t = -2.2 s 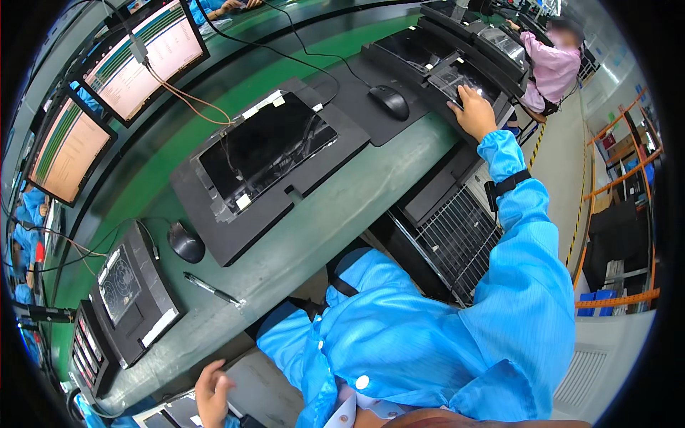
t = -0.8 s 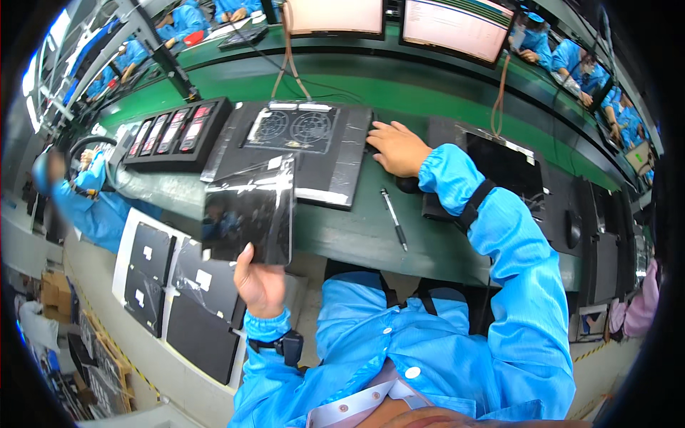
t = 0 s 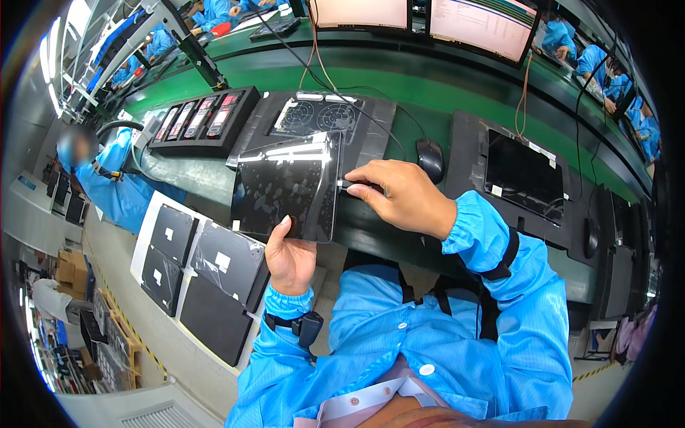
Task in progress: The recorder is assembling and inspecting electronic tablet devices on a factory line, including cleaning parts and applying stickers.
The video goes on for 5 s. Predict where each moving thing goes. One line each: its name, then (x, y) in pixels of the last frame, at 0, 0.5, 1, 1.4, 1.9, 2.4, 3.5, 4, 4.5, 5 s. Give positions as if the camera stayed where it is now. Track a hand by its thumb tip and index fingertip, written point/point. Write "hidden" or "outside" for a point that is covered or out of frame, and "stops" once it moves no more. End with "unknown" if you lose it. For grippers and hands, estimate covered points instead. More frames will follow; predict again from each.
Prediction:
film-wrapped tablet: (287, 188) (308, 150) (319, 129) stops
film-wrapped tablet: (524, 177) (524, 177) (524, 177) (524, 177) (524, 177) (527, 180) (293, 236) (248, 270) (303, 351) (303, 351)
black pen: (417, 215) (417, 215) (417, 215) (417, 215) (417, 215) (417, 215) (372, 273) (401, 219) (391, 204) (391, 204)
black USB cable: (394, 144) (412, 121) (406, 126) stops
black USB cable: (579, 187) hidden hidden hidden (581, 176) (579, 171) (551, 234) stops
left hand: (283, 219)/(289, 198) (315, 167)/(323, 154) (331, 152)/(335, 164) (292, 165)/(273, 128) (368, 187)/(366, 161) (525, 218)/(538, 181) (314, 251)/(309, 233) (261, 270)/(259, 254) (209, 269)/(202, 264) (325, 229)/(317, 227)
right hand: (355, 193)/(352, 179) (373, 173)/(370, 155) (367, 168)/(367, 152) (355, 171)/(353, 161) (547, 198)/(546, 187) (568, 201)/(570, 195) (341, 267)/(342, 258) (378, 222)/(391, 229) (544, 205)/(555, 194) (575, 230)/(587, 220)

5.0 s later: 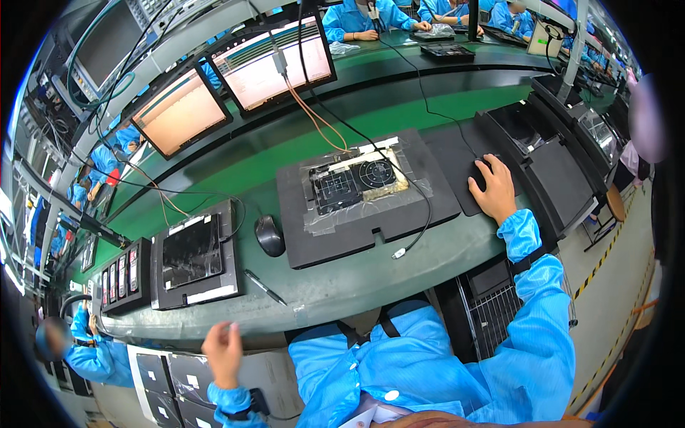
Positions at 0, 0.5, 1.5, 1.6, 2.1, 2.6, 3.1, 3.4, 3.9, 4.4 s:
film-wrapped tablet: (522, 125) (522, 125) (522, 125) (524, 126) (336, 283) (259, 299) (273, 294) (300, 252) (377, 183) (372, 187)
black USB cable: (428, 217) (428, 217) (428, 217) (428, 217) (428, 217) (385, 274) (391, 244) (448, 148) stops
left hand: (233, 327)/(229, 328) (341, 286)/(342, 284) (342, 287)/(341, 286) (343, 288)/(343, 286) (306, 315)/(351, 272) (263, 323)/(267, 302) (274, 317)/(287, 301) (316, 266)/(326, 255) (356, 227)/(330, 200) (356, 232)/(323, 195)
right hand: (473, 180)/(479, 161) (479, 177)/(481, 160) (512, 151)/(519, 134) (517, 148)/(518, 134) (444, 261)/(434, 254) (359, 286)/(355, 272) (344, 295)/(344, 285) (389, 235)/(396, 237) (437, 178)/(427, 178) (426, 210)/(428, 181)

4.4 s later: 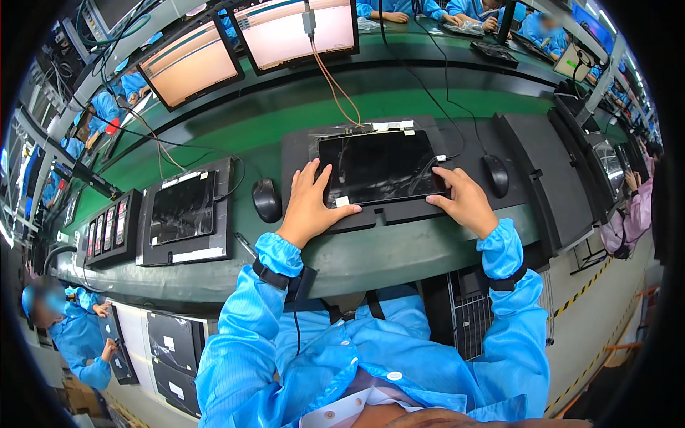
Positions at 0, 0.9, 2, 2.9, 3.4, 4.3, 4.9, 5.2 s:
black foam tray: (546, 177) (546, 173) (530, 342) (507, 314) (507, 307) hidden hidden hidden
left hand: (356, 211)/(327, 168) (343, 200)/(322, 166) (338, 194)/(320, 162) (337, 202)/(317, 169) (323, 257)/(312, 247) (277, 244)/(278, 264) (216, 358)/(192, 353) (213, 369)/(186, 364)
right hand: (430, 201)/(436, 171) (537, 222)/(556, 201) (474, 335)/(489, 327) (533, 314)/(539, 314) (365, 243)/(360, 239) (374, 231)/(372, 226) (380, 226)/(378, 220) (397, 230)/(394, 224)

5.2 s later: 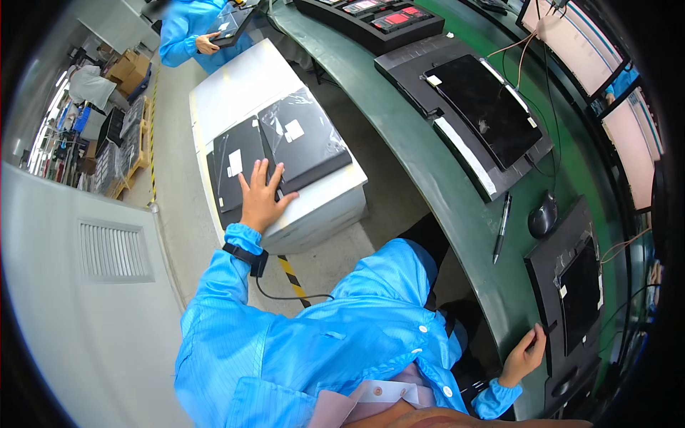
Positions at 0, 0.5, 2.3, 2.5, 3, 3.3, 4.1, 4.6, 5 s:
film-wrapped tablet: (484, 110) (484, 110) (484, 110) (484, 110) (484, 110) (484, 110) (484, 110) (491, 108) (414, 64)
film-wrapped tablet: (240, 166) (254, 87) (228, 108) stops
film-wrapped tablet: (300, 133) hidden (275, 77) stops
black foam tray: hidden (452, 423) (297, 201) (285, 182) (350, 183) stops
black foam tray: (273, 153) (266, 104) (253, 97) stops
left hand: (295, 197)/(281, 165) (251, 116)/(243, 99) (272, 222)/(292, 216) (268, 193)/(285, 186) (403, 179)/(406, 176) (490, 175)/(504, 146) (476, 150)/(492, 105) (454, 122)/(482, 95) (393, 85)/(398, 74)
right hand: (532, 333)/(535, 326) outside (459, 269)/(464, 259) (456, 269)/(461, 259) (450, 272)/(454, 264) (451, 269)/(454, 262) (531, 192)/(543, 185) (501, 139)/(507, 136) (509, 216)/(522, 223)

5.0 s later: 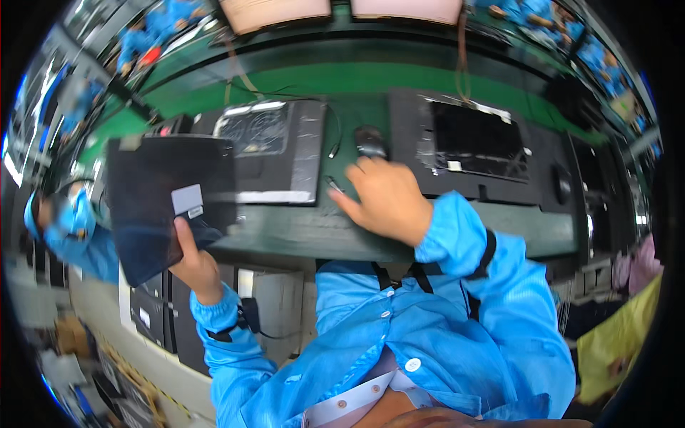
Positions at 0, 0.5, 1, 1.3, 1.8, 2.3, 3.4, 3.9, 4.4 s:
film-wrapped tablet: (171, 203) (299, 253) (312, 251) (303, 257) (190, 303) (190, 286) stops
black pen: (337, 189) (387, 260) (376, 274) (391, 249) (351, 205) (339, 215) (356, 205) stops
left hand: (181, 224)/(178, 213) (305, 279)/(299, 259) (324, 286)/(315, 266) (313, 289)/(301, 268) (195, 318)/(186, 307) (183, 303)/(181, 293) (331, 203)/(325, 210) (331, 203)/(325, 208) (303, 201)/(300, 208)
right hand: (335, 196)/(353, 183) (351, 259)/(346, 249) (344, 272)/(344, 267) (354, 250)/(352, 246) (367, 211)/(386, 211) (351, 246)/(346, 225) (356, 160)/(358, 133) (357, 159)/(360, 132) (515, 158)/(518, 146)

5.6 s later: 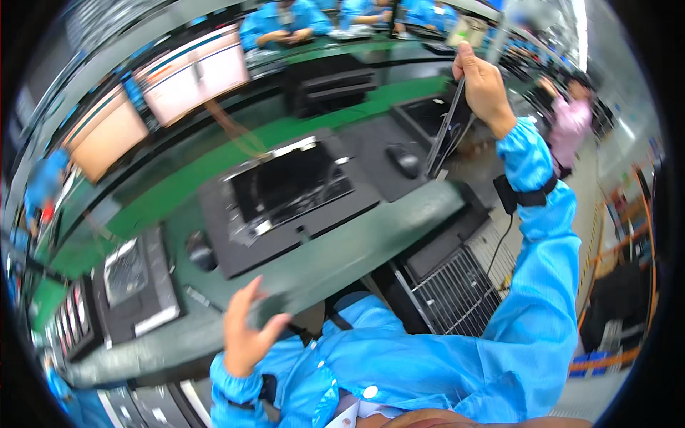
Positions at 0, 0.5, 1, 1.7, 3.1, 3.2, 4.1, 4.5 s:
film-wrapped tablet: (449, 120) (176, 357) (147, 349) (120, 324) (131, 328) (132, 327) (118, 288) (132, 280)
black USB cable: (170, 242) (170, 242) (170, 242) (142, 253) (157, 242) (158, 241) (163, 238) (163, 238)
left hand: (289, 318)/(258, 278) (134, 370)/(154, 339) (150, 378)/(143, 364) (128, 361)/(123, 350) (139, 355)/(135, 341) (141, 352)/(136, 337) (123, 299)/(126, 313) (146, 312)/(114, 293)
right hand: (461, 45)/(457, 72) (186, 279)/(191, 285) (169, 316)/(191, 318) (153, 299)/(144, 297) (157, 294)/(155, 292) (157, 291)/(153, 287) (166, 294)/(152, 283) (167, 305)/(152, 289)

